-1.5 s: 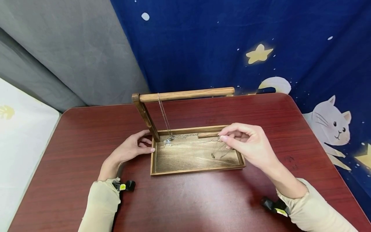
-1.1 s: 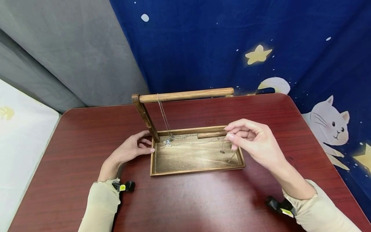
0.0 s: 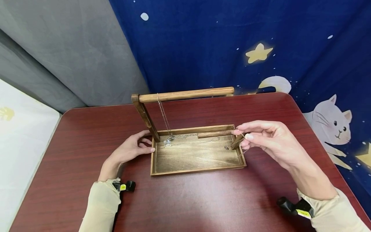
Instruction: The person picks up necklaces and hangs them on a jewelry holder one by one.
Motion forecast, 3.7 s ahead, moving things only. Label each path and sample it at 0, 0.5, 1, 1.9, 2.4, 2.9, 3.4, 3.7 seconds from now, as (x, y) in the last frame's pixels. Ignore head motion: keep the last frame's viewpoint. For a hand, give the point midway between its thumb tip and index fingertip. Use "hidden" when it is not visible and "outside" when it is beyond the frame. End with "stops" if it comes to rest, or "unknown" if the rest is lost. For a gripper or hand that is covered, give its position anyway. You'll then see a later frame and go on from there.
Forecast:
thin chain necklace with small round pendant: (238, 141) (246, 137) (257, 132) (263, 122) (252, 116) (247, 113) (240, 106) (239, 102)
right hand: (239, 135) (250, 129) (261, 124) (269, 114) (257, 108) (250, 104) (244, 95) (243, 91)

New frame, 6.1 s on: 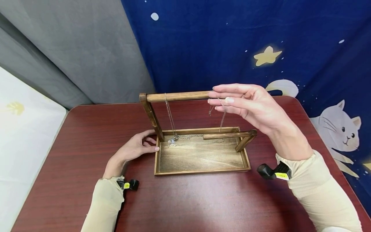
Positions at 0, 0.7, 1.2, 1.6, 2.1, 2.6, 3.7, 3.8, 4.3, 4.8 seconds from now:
thin chain necklace with small round pendant: (219, 108) (206, 110) (196, 114) (189, 116) (186, 117) (188, 116) stops
right hand: (217, 96) (200, 99) (191, 104) (183, 109) (180, 112) (185, 118) (204, 118) (206, 118) (218, 118) (226, 120)

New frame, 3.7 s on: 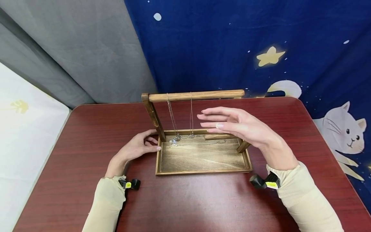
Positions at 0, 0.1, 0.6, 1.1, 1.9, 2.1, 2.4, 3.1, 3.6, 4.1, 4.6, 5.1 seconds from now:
right hand: (206, 119) (208, 119) (219, 118) (228, 121) (240, 129) (240, 134) (236, 142) (227, 151) (222, 155) (217, 151) (210, 148) (206, 147)

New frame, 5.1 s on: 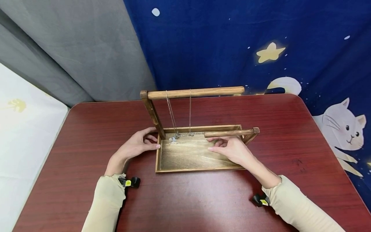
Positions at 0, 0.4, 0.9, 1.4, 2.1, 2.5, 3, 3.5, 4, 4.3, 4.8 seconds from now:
thin chain necklace with curved bar pendant: (200, 141) (200, 141) (200, 141) (200, 141) (200, 141) (201, 142) (202, 143) (201, 143) (202, 144) (202, 145) (201, 149)

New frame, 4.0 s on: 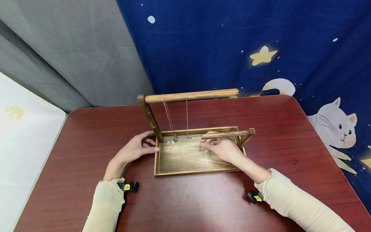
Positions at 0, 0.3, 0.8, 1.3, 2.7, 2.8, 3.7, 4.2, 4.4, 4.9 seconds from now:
thin chain necklace with curved bar pendant: (199, 146) (199, 146) (199, 150) (198, 155) (204, 152) (205, 152) (231, 147) (246, 145) (248, 143) (259, 140)
right hand: (200, 146) (199, 144) (198, 148) (197, 153) (203, 149) (204, 148) (230, 137) (247, 132) (252, 131) (265, 126)

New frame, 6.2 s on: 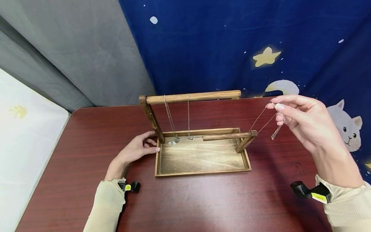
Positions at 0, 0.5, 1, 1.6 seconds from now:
thin chain necklace with curved bar pendant: (264, 121) (254, 114) (247, 111) (239, 108)
right hand: (274, 104) (264, 100) (256, 95) (245, 91)

